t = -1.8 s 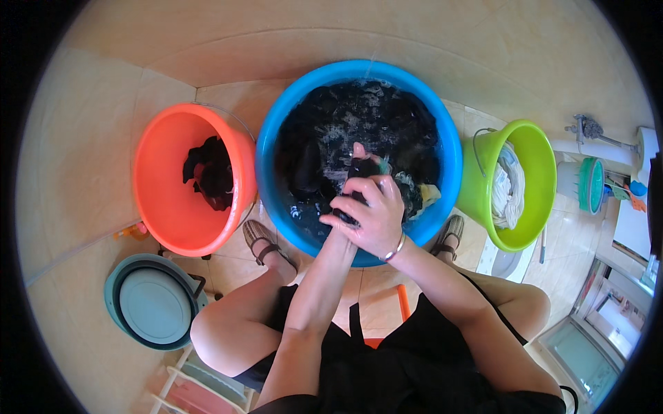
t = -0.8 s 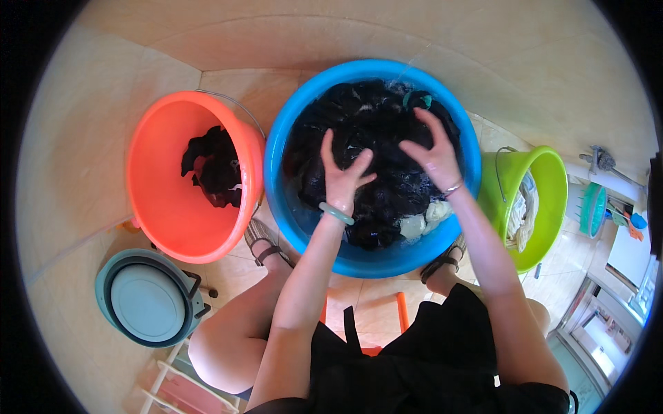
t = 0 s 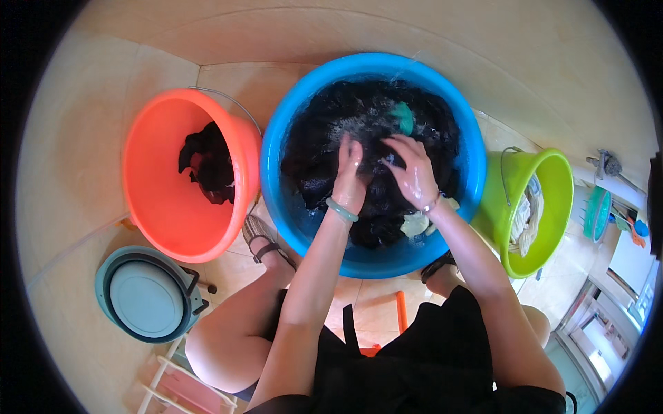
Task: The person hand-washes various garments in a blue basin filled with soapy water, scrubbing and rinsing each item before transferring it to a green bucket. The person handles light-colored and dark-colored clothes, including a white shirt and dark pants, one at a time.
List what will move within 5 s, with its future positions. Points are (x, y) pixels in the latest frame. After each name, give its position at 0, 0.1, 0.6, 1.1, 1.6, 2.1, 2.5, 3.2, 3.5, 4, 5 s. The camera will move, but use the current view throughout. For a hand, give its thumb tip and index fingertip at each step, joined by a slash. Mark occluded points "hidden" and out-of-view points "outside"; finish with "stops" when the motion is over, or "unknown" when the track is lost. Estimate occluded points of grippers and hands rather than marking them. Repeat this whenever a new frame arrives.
black garment with teal patch: (378, 148) (381, 157) (387, 187) (397, 171) (374, 155) (378, 175) (389, 191) (384, 150) (374, 154) (377, 162) (395, 162)
left hand: (357, 145)/(354, 133) (355, 146)/(353, 134) (384, 168)/(392, 142) (374, 161)/(365, 149) (367, 157)/(351, 148) (370, 140)/(372, 125) (377, 137)/(395, 147) (361, 146)/(348, 136) (363, 158)/(359, 148) (363, 140)/(360, 132) (373, 150)/(369, 148)
right hand: (386, 163)/(386, 144) (388, 193)/(379, 174) (359, 230)/(361, 219) (414, 137)/(418, 132) (385, 155)/(389, 147) (369, 225)/(368, 218) (347, 232)/(363, 230) (405, 140)/(414, 127) (389, 150)/(390, 142) (389, 201)/(371, 191) (415, 136)/(418, 137)

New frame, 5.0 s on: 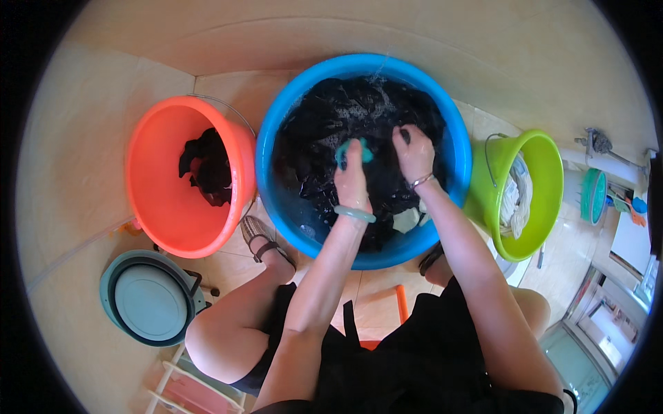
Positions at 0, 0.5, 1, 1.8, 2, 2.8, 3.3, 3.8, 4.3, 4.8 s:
black garment with teal patch: (381, 155) (371, 153) (364, 149) (403, 174) (413, 170) (412, 192) (425, 182) (451, 217) (424, 225) (392, 226)
left hand: (359, 143)/(356, 144) (362, 163)/(345, 140) (354, 151)/(342, 137) (391, 167)/(401, 153) (417, 172)/(412, 126) (385, 191)/(399, 171) (413, 181)/(379, 164) (471, 281)/(484, 282) (434, 297)/(446, 302) (399, 269)/(415, 267)
right hand: (398, 129)/(402, 131) (381, 158)/(379, 142) (383, 149)/(376, 134) (437, 156)/(411, 143) (437, 158)/(418, 145) (463, 182)/(450, 165) (451, 245)/(482, 177) (467, 158)/(443, 163) (404, 214)/(373, 204) (361, 219)/(370, 225)

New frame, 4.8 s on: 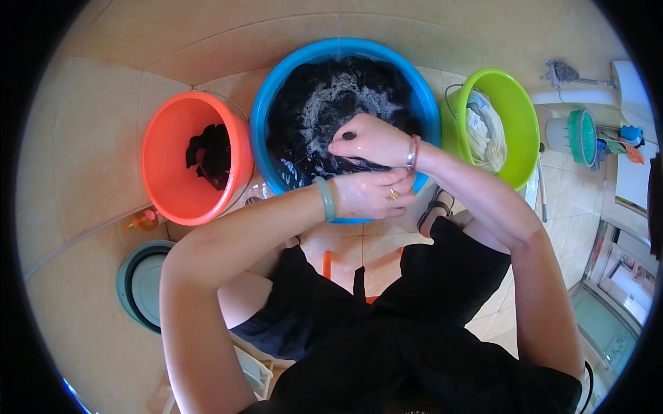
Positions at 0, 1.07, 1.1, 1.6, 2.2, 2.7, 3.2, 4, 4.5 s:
black garment with teal patch: (369, 165) (506, 114) stops
pale yellow sock: (391, 166) (391, 166) (391, 166) (399, 163) (378, 116) (352, 96) (357, 115) (352, 131) (341, 119)
left hand: (381, 202)/(395, 198) (474, 113)/(467, 98) (457, 111)/(454, 98) (390, 173)/(392, 165) (374, 124)/(373, 121) (333, 116)/(334, 112) (351, 126)/(351, 121) (332, 115)/(341, 124) (327, 117)/(339, 115)
right hand: (332, 150)/(344, 159) (540, 127)/(533, 127) (533, 124)/(528, 126) (410, 155)/(408, 149) (373, 107)/(373, 91) (363, 91)/(359, 78) (359, 114)/(356, 112) (351, 103)/(355, 109) (340, 117)/(343, 110)

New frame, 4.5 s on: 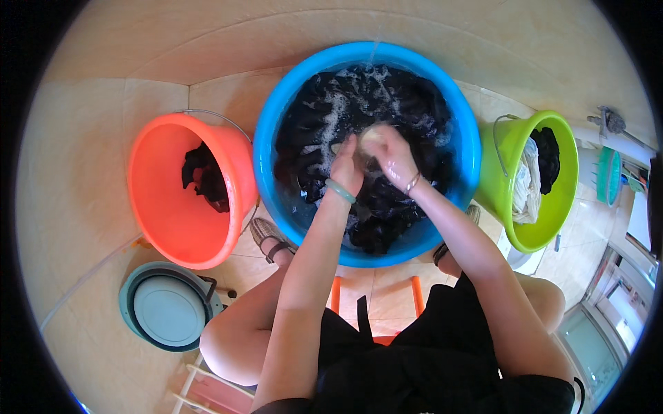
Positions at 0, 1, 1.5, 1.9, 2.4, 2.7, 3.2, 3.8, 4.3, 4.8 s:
pale yellow sock: (367, 145) (369, 136) (406, 157) (416, 197) (418, 201) (406, 169) (428, 243) (412, 172) (402, 183) (293, 229)
left hand: (349, 136)/(363, 133) (348, 145)/(350, 141) (382, 147)/(400, 153) (414, 180)/(436, 197) (420, 198)/(402, 194) (415, 179)/(413, 190) (442, 242)/(421, 260) (395, 148)/(387, 143) (398, 158)/(386, 157) (266, 219)/(328, 215)
right hand: (367, 144)/(370, 134) (396, 147)/(393, 141) (424, 132)/(416, 132) (413, 157)/(409, 143) (405, 135)/(394, 143) (439, 142)/(416, 108) (410, 216)/(410, 210) (396, 179)/(403, 180) (386, 192)/(408, 211) (359, 217)/(357, 205)

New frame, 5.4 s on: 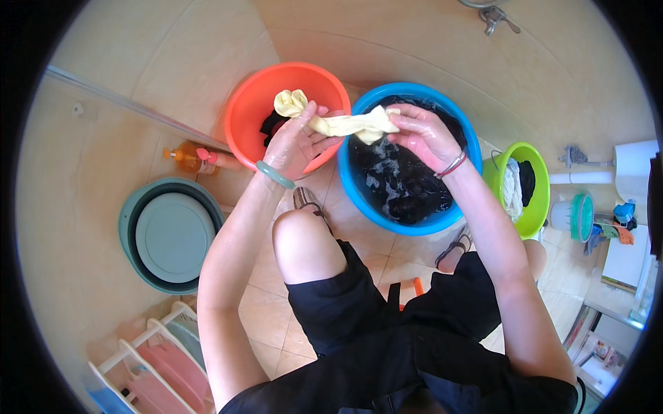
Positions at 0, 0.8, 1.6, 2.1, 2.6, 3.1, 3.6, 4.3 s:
pale yellow sock: (337, 123) (278, 150) (272, 156) stops
black garment with white trim: hidden hidden (415, 191) (405, 193) (410, 181) (416, 172) (409, 176) (399, 171)
left hand: (309, 101)/(326, 107) (266, 177)/(261, 165) (324, 139)/(328, 130) (400, 201)/(403, 178) (401, 176)/(399, 163) (399, 146)/(419, 154) (388, 173)/(369, 170) (394, 160)/(385, 144)
right hand: (396, 113)/(385, 109) (296, 128)/(297, 133) (418, 186)/(420, 167) (419, 190)/(418, 179) (420, 167)/(422, 162) (431, 183)/(432, 175) (432, 157)/(444, 138) (414, 157)/(419, 164)

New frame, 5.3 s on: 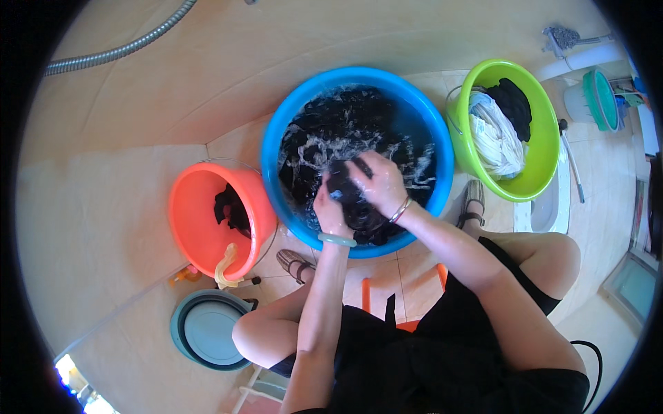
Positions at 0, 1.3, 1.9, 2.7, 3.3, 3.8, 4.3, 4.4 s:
black garment with white trim: (352, 191) (328, 175) (348, 163) (339, 172) (363, 168) (359, 154) (419, 43) (409, 82)
left hand: (322, 178)/(340, 177) (306, 148)/(334, 135) (340, 189)/(340, 201) (308, 148)/(337, 140) (336, 177)/(318, 180) (332, 186)/(306, 146) (361, 135)/(363, 127) (333, 137)/(344, 133)
right hand: (348, 166)/(357, 165) (312, 232)/(319, 208) (353, 133)/(357, 102) (323, 238)/(335, 225) (387, 146)/(388, 120) (369, 118)/(372, 121) unknown

